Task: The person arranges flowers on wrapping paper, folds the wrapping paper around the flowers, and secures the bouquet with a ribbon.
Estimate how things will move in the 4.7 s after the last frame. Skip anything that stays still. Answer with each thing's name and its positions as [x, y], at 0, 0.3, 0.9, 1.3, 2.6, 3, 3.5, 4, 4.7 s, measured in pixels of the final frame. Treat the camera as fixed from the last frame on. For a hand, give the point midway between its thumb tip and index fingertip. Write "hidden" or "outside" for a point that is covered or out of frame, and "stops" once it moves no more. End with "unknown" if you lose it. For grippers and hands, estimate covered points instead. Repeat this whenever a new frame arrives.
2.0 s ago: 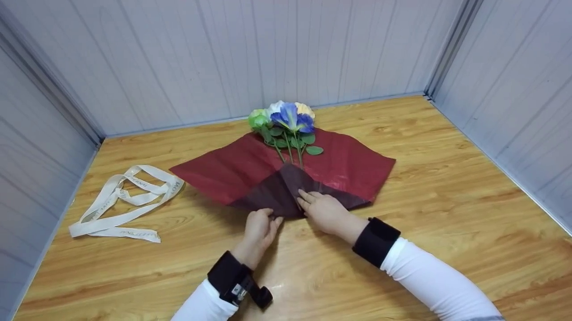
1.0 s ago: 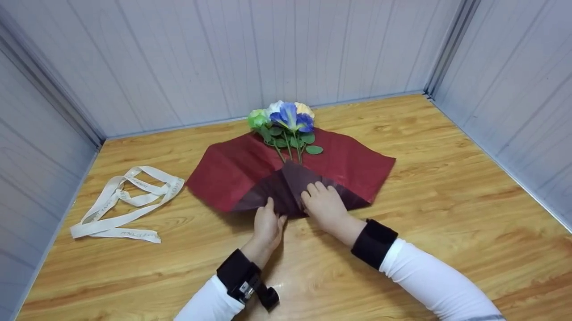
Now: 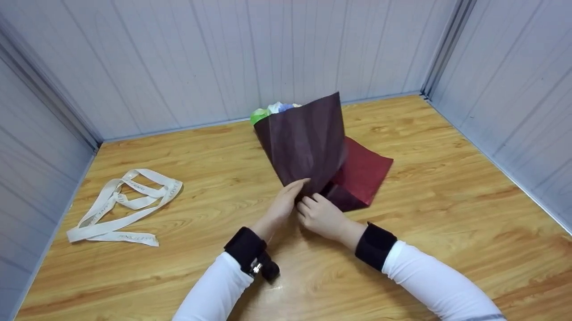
dark red wrapping paper: [314, 159] [315, 159] [316, 164] [315, 163] [317, 168] [314, 172] [307, 176] [308, 181] [310, 182]
bunch of artificial flowers: [277, 110] [277, 110] [277, 110] [277, 110] [279, 117] [276, 120] [268, 123] [268, 126] [264, 131]
left hand: [304, 180] [302, 192] [312, 214] [312, 215] [317, 232] [313, 239] unknown
right hand: [297, 211] [301, 211] [311, 197] [315, 208] [316, 208] [310, 212] [310, 211] [301, 209] [297, 221]

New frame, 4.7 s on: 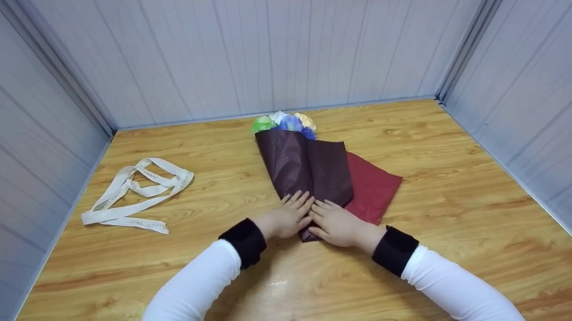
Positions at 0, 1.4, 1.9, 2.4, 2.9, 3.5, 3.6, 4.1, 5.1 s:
left hand: [309, 206] [295, 175] [283, 167] [261, 164] [293, 178] [287, 167] [285, 165] unknown
right hand: [305, 218] [297, 231] [308, 215] [303, 213] [299, 221] [297, 231] [297, 231] [297, 233] [298, 238]

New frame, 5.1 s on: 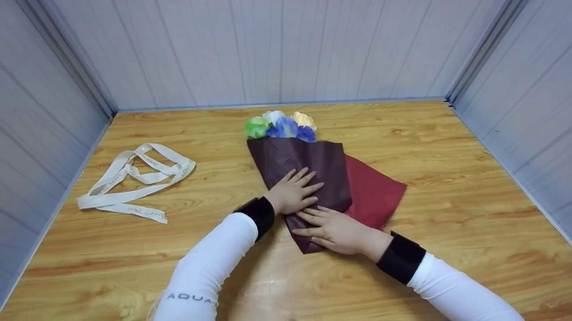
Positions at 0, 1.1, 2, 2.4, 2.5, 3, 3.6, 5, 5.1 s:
dark red wrapping paper: [320, 185] [318, 179] [316, 173] [310, 169] [308, 169] [299, 166] [290, 168] [296, 183] [296, 184]
left hand: [314, 185] [306, 222] [305, 225] [312, 228] [312, 228] [310, 230] [309, 221] [325, 258] unknown
right hand: [299, 235] [305, 223] [337, 201] [353, 164] [355, 165] [318, 186] [304, 206] [310, 190] [312, 185]

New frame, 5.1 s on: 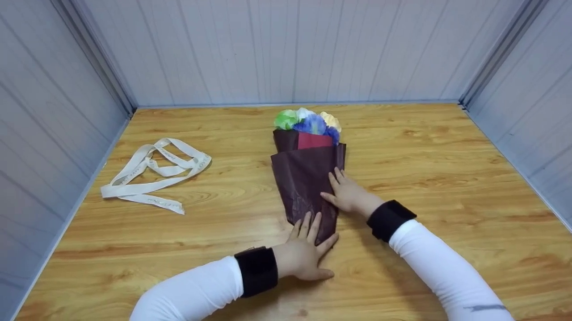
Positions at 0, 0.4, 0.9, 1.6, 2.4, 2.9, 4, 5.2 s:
dark red wrapping paper: [308, 181] [308, 181] [309, 181] [308, 183] [309, 183] [310, 181] [341, 166] [368, 148]
bunch of artificial flowers: [308, 123] [308, 123] [308, 123] [308, 123] [308, 123] [308, 123] [341, 116] [363, 102]
right hand: [323, 182] [328, 165] [333, 158] [284, 179] [295, 191] [305, 229] [331, 209] [363, 187]

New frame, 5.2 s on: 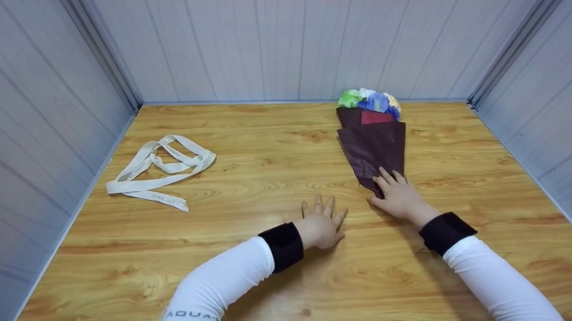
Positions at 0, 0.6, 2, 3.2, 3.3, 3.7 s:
right hand: [369, 186] [370, 173] [340, 201] [332, 216] [332, 217] unknown

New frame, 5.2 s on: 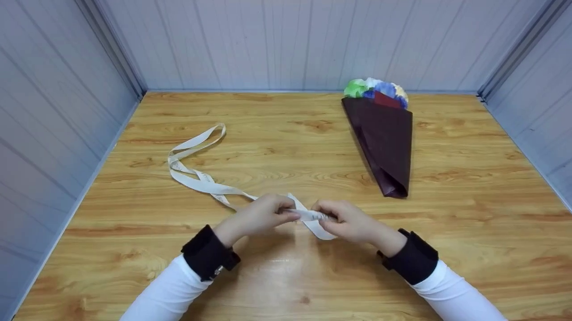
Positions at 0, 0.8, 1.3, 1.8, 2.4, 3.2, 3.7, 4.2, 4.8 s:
white printed ribbon: [231, 190] [263, 204] [276, 192] [275, 195] [279, 212] [273, 206] [273, 210] stops
left hand: [294, 218] [254, 207] [229, 200] [220, 189] [198, 201] [139, 207] [127, 208] [148, 202] [237, 163]
right hand: [313, 219] [342, 196] [354, 189] [389, 181] [370, 207] [401, 203] [412, 209] [404, 202] [412, 151]

